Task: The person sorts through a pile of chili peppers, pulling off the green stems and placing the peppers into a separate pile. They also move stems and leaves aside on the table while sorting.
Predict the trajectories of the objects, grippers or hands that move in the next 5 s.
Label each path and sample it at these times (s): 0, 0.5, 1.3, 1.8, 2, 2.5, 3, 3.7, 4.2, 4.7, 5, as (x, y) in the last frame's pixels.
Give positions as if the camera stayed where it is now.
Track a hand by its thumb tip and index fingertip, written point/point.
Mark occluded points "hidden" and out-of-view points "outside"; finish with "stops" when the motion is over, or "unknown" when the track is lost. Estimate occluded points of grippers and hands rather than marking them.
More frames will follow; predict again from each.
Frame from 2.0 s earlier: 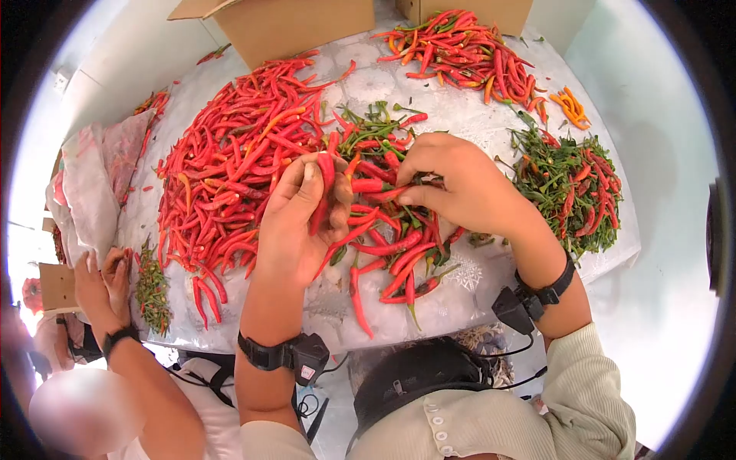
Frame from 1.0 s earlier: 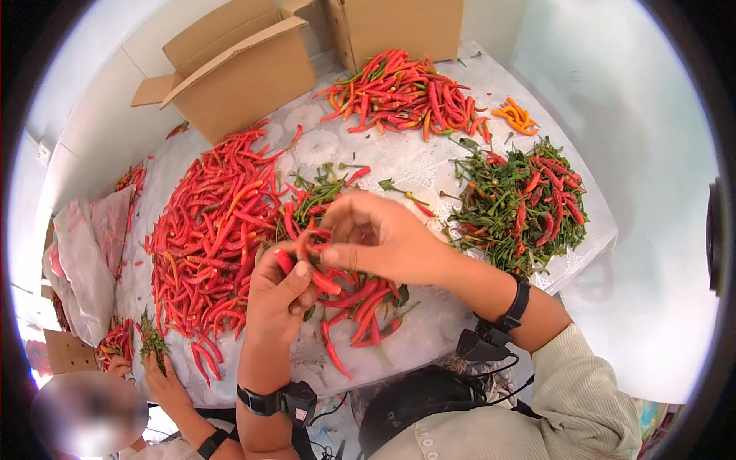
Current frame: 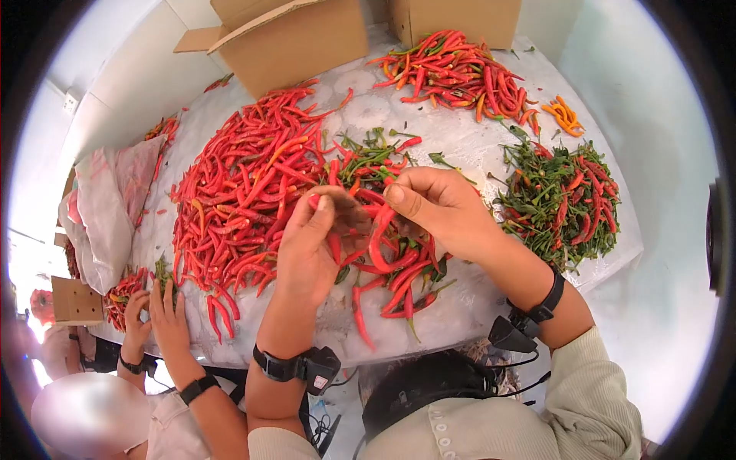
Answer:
red chili pepper: (328, 230) (346, 213) (322, 212) (349, 219) (346, 222) (348, 230) hidden hidden (307, 241) (347, 221) (348, 222)
curved red chili pepper: (376, 238) (359, 250) (314, 224) (330, 231) (336, 233) (335, 240) hidden hidden (288, 216) (333, 237) (332, 235)
slender red chili pepper: hidden hidden (376, 183) (372, 248) (364, 256) (368, 265) (314, 238) hidden hidden (352, 233) (351, 233)
plump red chili pepper: hidden hidden hidden hidden hidden hidden (365, 228) (356, 228) (357, 244) (370, 230) (370, 230)
green chili stem: hidden hidden hidden (380, 201) (389, 203) (395, 205) hidden hidden hidden hidden hidden
left hand: (323, 196)/(339, 191) (349, 213)/(363, 202) (345, 211)/(343, 197) (367, 224)/(370, 213) (370, 230)/(370, 218) (373, 241)/(376, 229) (304, 210)/(330, 208) (282, 201)/(293, 195) (306, 195)/(315, 196) (370, 226)/(375, 218) (369, 226)/(371, 224)
right hand: (386, 192)/(394, 216) (377, 211)/(401, 219) (388, 201)/(389, 203) (382, 202)/(380, 200) (379, 217)/(380, 213) (382, 218)/(383, 221) (486, 124)/(477, 130) (393, 227)/(385, 212) (393, 211)/(395, 204) (386, 215)/(397, 212) (385, 213)/(395, 223)

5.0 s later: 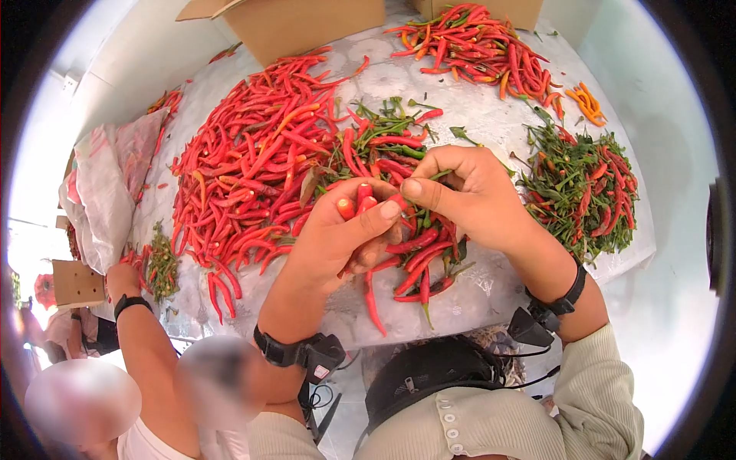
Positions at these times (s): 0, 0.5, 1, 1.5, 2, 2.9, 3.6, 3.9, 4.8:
curved red chili pepper: (346, 209) (343, 208) (293, 196) hidden hidden (328, 205) hidden hidden hidden
plump red chili pepper: (392, 205) (390, 204) (322, 178) (304, 172) (326, 172) (366, 194) hidden hidden hidden
long red chili pepper: hidden hidden hidden hidden hidden (381, 214) (313, 199) (315, 198) (308, 192)
green chili stem: (440, 175) (440, 171) (549, 106) hidden hidden hidden hidden hidden hidden
left hand: (390, 200)/(391, 198) (387, 201)/(392, 194) (325, 178)/(340, 168) (312, 165)/(330, 170) (336, 172)/(335, 185) (375, 199)/(377, 183) (324, 177)/(331, 166) (320, 172)/(331, 167) (318, 169)/(331, 163)
right hand: (408, 187)/(417, 198) (408, 180)/(414, 190) (532, 100)/(534, 93) (433, 187)/(432, 173) (430, 186)/(434, 172) (410, 198)/(408, 175) (414, 209)/(428, 201) (433, 168)/(437, 168) (498, 151)/(500, 141)

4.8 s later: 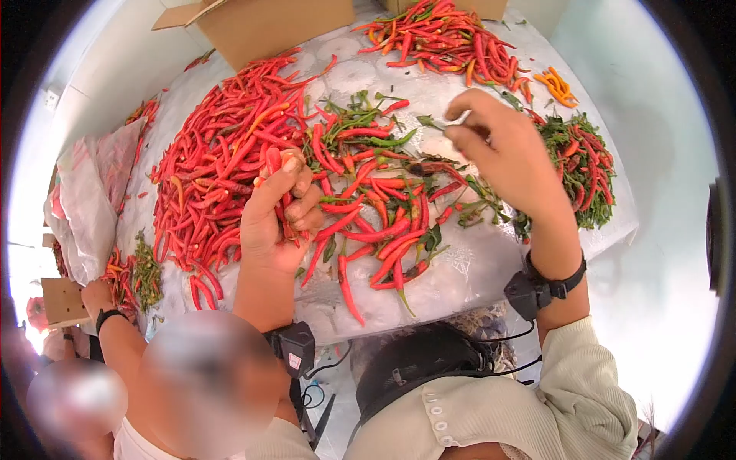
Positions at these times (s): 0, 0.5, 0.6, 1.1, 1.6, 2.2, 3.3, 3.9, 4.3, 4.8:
long red chili pepper: (277, 184) (302, 186) (300, 187) (305, 191) (303, 191) (296, 190) (300, 194) (303, 201) (333, 199) (324, 176)
dark shriveled chili pepper: (431, 168) (431, 168) (431, 168) (463, 155) hidden hidden hidden hidden hidden hidden
orange-red chili pepper: hidden hidden hidden hidden hidden hidden hidden hidden (387, 216) (326, 227)
green stem with leaf: hidden hidden hidden hidden hidden hidden hidden hidden (404, 133) (375, 160)
left hand: (285, 161)/(298, 155) (276, 155)/(309, 160) (274, 155)/(307, 159) (299, 168)/(312, 166) (303, 171)/(308, 163) (296, 169)/(312, 161) (303, 169)/(308, 163) (307, 176)/(310, 168) (319, 170)/(341, 172) (330, 178)/(348, 173)
right hand: (460, 131)/(463, 122) (482, 177)/(481, 166) (450, 180)/(448, 169) (479, 169)/(471, 149) (466, 200)/(463, 186) (464, 224)/(466, 207) (463, 186)/(463, 170) (409, 205)/(429, 190) (397, 158)/(398, 153) (364, 175)/(365, 167)

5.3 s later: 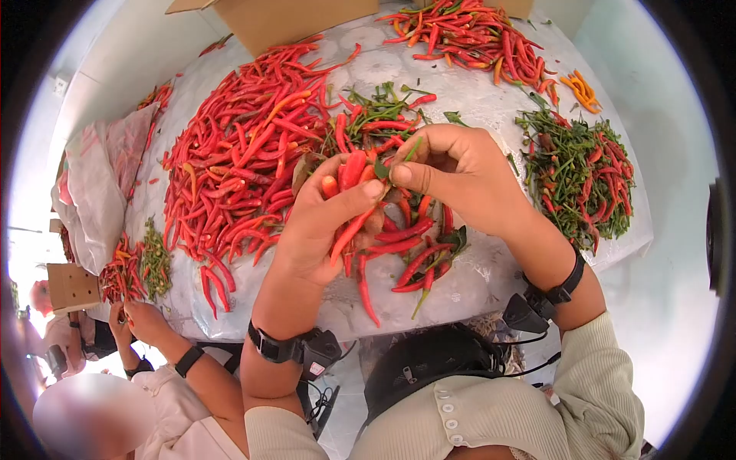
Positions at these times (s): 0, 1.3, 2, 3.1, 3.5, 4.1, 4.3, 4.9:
long red chili pepper: (353, 170) (282, 171) (255, 185) (332, 162) (363, 179) (368, 178) (363, 174) (351, 165)
orange-red chili pepper: (352, 229) (306, 218) (282, 219) hidden hidden hidden hidden hidden
long crimson chili pepper: hidden hidden hidden (371, 200) (407, 229) (372, 225) (361, 225) (348, 218)
green chili stem: hidden hidden hidden (350, 126) (380, 156) (401, 145) (403, 143) (410, 136)
left hand: (376, 183)/(372, 166) (286, 163)/(299, 141) (252, 158)/(260, 152) (361, 169)/(342, 147) (386, 202)/(379, 169) (385, 190)/(380, 167) (383, 191)/(377, 168) (365, 178)/(367, 165)
right hand: (397, 176)/(400, 170) (358, 117)/(369, 96) (351, 217)/(351, 186) (381, 183)/(377, 188) (390, 168)/(385, 175) (399, 165)/(394, 164) (396, 160)/(396, 164) (405, 154)/(406, 145)

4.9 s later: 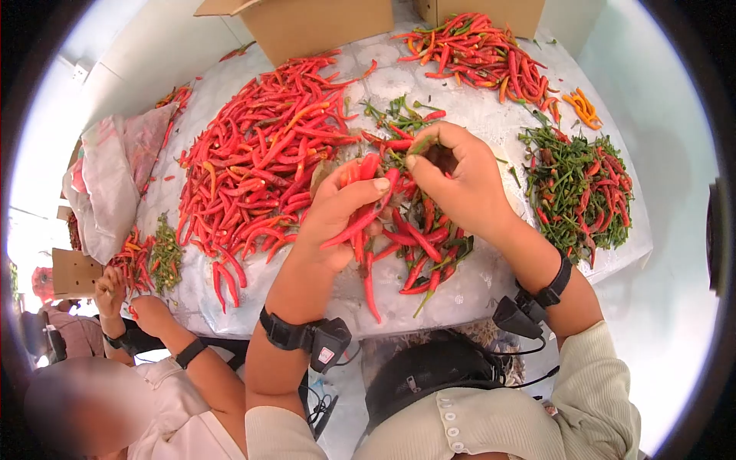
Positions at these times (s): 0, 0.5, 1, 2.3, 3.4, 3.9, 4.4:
long red chili pepper: (367, 170) (359, 185) hidden hidden hidden hidden hidden
long crimson chili pepper: (362, 219) (365, 201) (368, 139) hidden hidden hidden hidden
red chili pepper: hidden hidden hidden hidden hidden (471, 178) (409, 162)
left hand: (380, 182)/(382, 172) (350, 160)/(379, 165) (392, 94)/(393, 91) (361, 121)/(364, 113) (412, 198)/(399, 164) (404, 178)/(399, 163) (370, 161)/(357, 139)
right hand: (416, 162)/(417, 154) (581, 176)/(589, 146) (421, 174)/(424, 146) (445, 163)/(444, 152) (470, 124)/(468, 118) (478, 151)/(476, 139) (451, 153)/(440, 139)

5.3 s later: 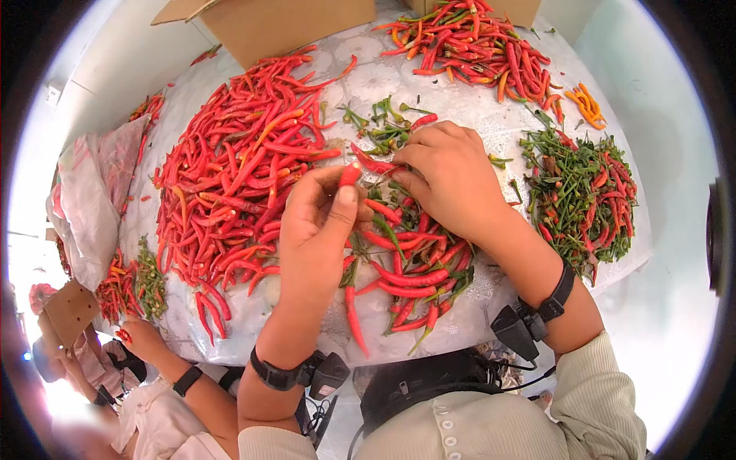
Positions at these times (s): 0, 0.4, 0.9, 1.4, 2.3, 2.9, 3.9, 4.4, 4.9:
red chili pepper: (348, 178) (314, 168) (332, 193) (313, 185) (314, 179) (351, 214) (348, 205) (321, 195) (303, 191)
curved red chili pepper: (373, 164) (369, 198) (347, 195) (317, 194) (308, 189) (359, 225) (361, 211) (334, 196) (315, 197)
short red chili pepper: (424, 121) (424, 121) (424, 121) (431, 143) (455, 141) stops
thin orange-red chili pepper: hidden hidden hidden hidden (361, 218) (385, 245) (379, 213) (346, 192) (328, 198)
left hand: (351, 190)/(346, 168) (304, 176)/(315, 175) (349, 201)/(357, 181) (331, 190)/(340, 181) (327, 184)/(338, 186) (385, 226)/(382, 217) (377, 212)/(370, 213) (354, 201)/(349, 198) (344, 206)/(331, 187)
right hand: (407, 174)/(409, 162) (412, 187)/(408, 170) (459, 134)/(459, 119) (457, 144)/(451, 130) (405, 217)/(401, 202) (406, 224)/(411, 214) (412, 216)/(423, 217) (449, 173)/(452, 167) (412, 232)/(396, 216)

